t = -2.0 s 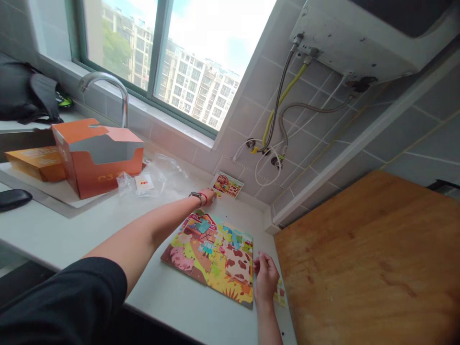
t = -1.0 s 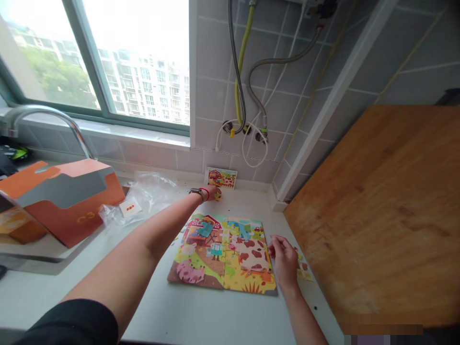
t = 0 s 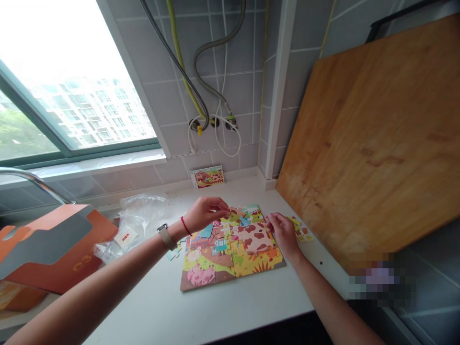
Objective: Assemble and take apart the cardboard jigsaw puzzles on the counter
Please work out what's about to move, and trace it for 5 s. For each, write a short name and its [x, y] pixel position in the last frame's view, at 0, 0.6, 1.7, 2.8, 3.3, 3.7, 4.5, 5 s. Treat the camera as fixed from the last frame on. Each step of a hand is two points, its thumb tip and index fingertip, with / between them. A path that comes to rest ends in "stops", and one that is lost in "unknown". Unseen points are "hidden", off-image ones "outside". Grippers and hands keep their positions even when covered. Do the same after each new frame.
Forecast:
yellow-green jigsaw piece: [231, 214] [221, 228] [209, 238] [217, 245] [237, 241] [235, 242] [219, 245] [214, 243]
left hand: [230, 212]/[227, 214] [224, 224]/[217, 222] [222, 228]/[227, 230] [231, 237]/[229, 225] [231, 240]/[234, 233] [230, 239]/[233, 232] [233, 245]/[233, 225] [229, 238]/[231, 222]
right hand: [268, 214]/[266, 220] [255, 226]/[250, 229] [255, 226]/[262, 226] [238, 241]/[245, 222] [252, 229]/[260, 217] [245, 233]/[251, 225] [243, 236]/[250, 233] [243, 237]/[244, 234]

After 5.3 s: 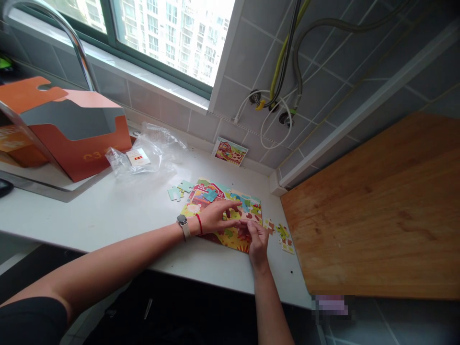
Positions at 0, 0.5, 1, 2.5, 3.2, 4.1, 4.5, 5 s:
yellow-green jigsaw piece: [236, 213] [235, 208] [230, 218] [231, 223] [230, 220] [230, 223] hidden hidden
left hand: [239, 222]/[243, 205] [234, 207]/[238, 205] [233, 204]/[235, 206] [226, 222]/[227, 222] [228, 225]/[228, 222] [227, 229]/[226, 221] [230, 233]/[232, 227] [234, 231]/[235, 232]
right hand: [248, 221]/[240, 220] [260, 217]/[251, 222] [241, 219]/[240, 216] [236, 221]/[234, 220] [237, 227]/[235, 220] [239, 231]/[236, 227] [239, 233]/[243, 223] [240, 234]/[237, 227]

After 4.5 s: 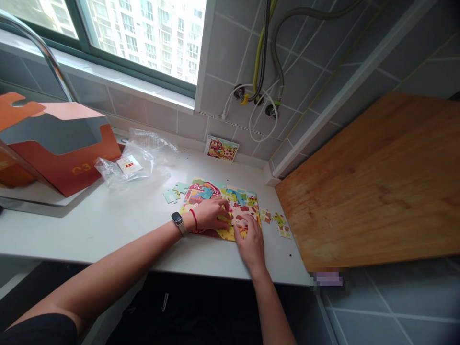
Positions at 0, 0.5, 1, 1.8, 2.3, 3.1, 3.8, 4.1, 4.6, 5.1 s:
brown and white fence jigsaw piece: [267, 217] [267, 217] [267, 217] [269, 218] [266, 216] [256, 240] [256, 240] [256, 240] [255, 243] [252, 240]
left hand: [228, 227]/[230, 221] [231, 224]/[233, 226] [235, 226]/[234, 226] [235, 222]/[234, 224] [233, 221]/[234, 223] [232, 220]/[235, 222] [247, 243]/[260, 237] [254, 248]/[264, 233] [252, 250]/[258, 232] [195, 225]/[192, 210]
right hand: [237, 226]/[240, 217] [238, 227]/[235, 221] [246, 229]/[238, 220] [265, 222]/[262, 212] [265, 219]/[267, 210] [270, 231]/[266, 229] [270, 232]/[265, 233] [273, 233]/[266, 235] [256, 252]/[259, 233] [258, 249]/[257, 241]

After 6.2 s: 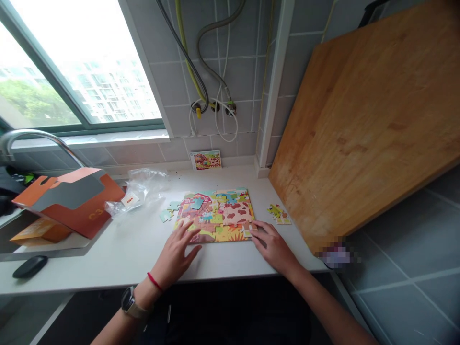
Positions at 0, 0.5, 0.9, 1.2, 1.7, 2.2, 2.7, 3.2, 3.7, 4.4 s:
green patterned jigsaw piece: [275, 211] [275, 211] [275, 211] [275, 211] [275, 211] [277, 209] [264, 208] [256, 202] [249, 228] [230, 232]
left hand: [198, 244]/[201, 231] [246, 241]/[249, 225] [245, 240]/[248, 228] [241, 241]/[248, 228] [259, 215]/[269, 205] [271, 216]/[280, 202] [261, 209]/[270, 212] [252, 210]/[254, 209] [247, 229]/[247, 227] [226, 229]/[231, 225]
right hand: [255, 238]/[248, 233] [254, 238]/[247, 233] [254, 240]/[245, 235] [256, 238]/[251, 237] [256, 242]/[252, 245] [256, 241]/[252, 243] [254, 242]/[252, 244] [256, 236]/[253, 234] [260, 236]/[254, 235] [252, 233]/[248, 230]

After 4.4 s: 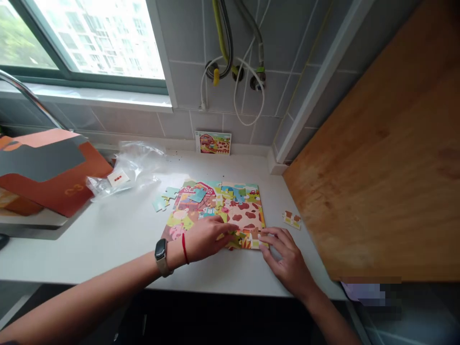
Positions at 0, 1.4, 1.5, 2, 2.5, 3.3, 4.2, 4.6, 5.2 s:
green patterned jigsaw piece: [235, 238] [223, 235] [223, 235] [223, 235] [223, 235] [223, 235] hidden hidden hidden
light blue jigsaw piece with red edge: [197, 196] [197, 196] [197, 196] [197, 196] [197, 196] [197, 196] [204, 194] [194, 190] [205, 214]
blue and green jigsaw piece: [239, 195] [239, 195] [235, 191] [241, 192] [236, 193] [229, 191] stops
left hand: [232, 235]/[237, 229] [237, 208]/[235, 196] [237, 203]/[236, 191] [238, 209]/[245, 203] [238, 203]/[241, 202] [190, 217]/[199, 211] [205, 198]/[204, 195] [192, 189]/[196, 184] [205, 212]/[207, 207]
right hand: [264, 245]/[258, 240] [262, 232]/[253, 228] [263, 232]/[253, 228] [263, 235]/[254, 228] [264, 234]/[254, 227] [261, 229]/[253, 229] [260, 233]/[253, 234] stops

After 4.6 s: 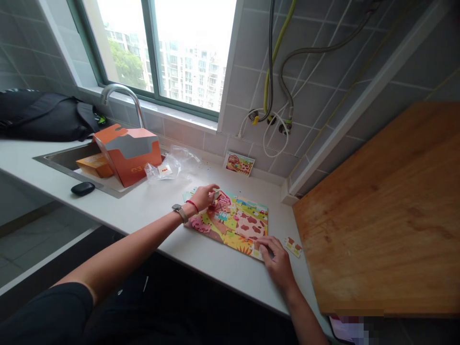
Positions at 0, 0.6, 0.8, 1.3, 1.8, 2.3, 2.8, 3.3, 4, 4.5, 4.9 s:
light blue jigsaw piece with red edge: [216, 196] [223, 214] [224, 220] [243, 198] [243, 200] [245, 195] [241, 193] [239, 197] [218, 184] [209, 192] [209, 192]
left hand: [216, 193]/[219, 191] [225, 211]/[226, 209] [221, 219]/[226, 215] [241, 196]/[245, 195] [241, 196]/[244, 196] [242, 195]/[247, 192] [236, 189]/[243, 190] [241, 198]/[231, 194] [216, 187]/[222, 184] [212, 191]/[216, 192] [211, 190]/[214, 192]

